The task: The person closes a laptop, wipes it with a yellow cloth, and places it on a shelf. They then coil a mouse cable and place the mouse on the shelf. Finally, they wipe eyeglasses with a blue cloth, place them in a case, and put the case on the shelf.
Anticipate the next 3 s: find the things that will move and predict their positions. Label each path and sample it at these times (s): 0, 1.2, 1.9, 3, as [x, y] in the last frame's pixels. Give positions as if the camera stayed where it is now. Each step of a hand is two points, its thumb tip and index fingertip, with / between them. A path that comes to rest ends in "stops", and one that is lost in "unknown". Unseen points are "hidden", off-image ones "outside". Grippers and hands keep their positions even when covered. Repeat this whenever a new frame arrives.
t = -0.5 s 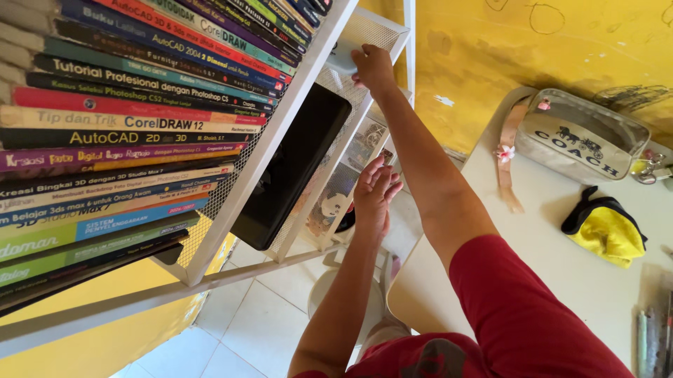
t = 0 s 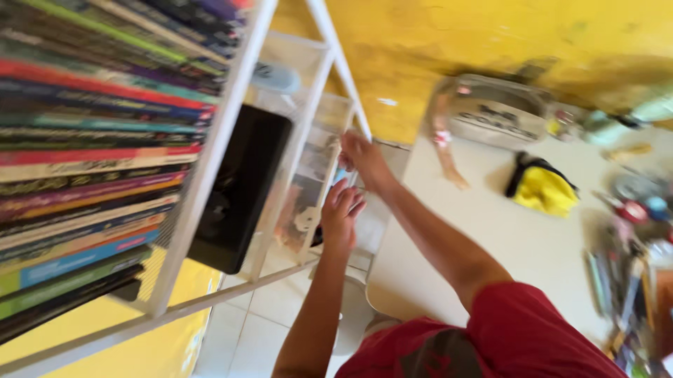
left hand: [350, 195]/[346, 184] [672, 277]/[665, 275] outside [657, 306]/[646, 288]
right hand: [347, 144]/[344, 147] outside outside outside

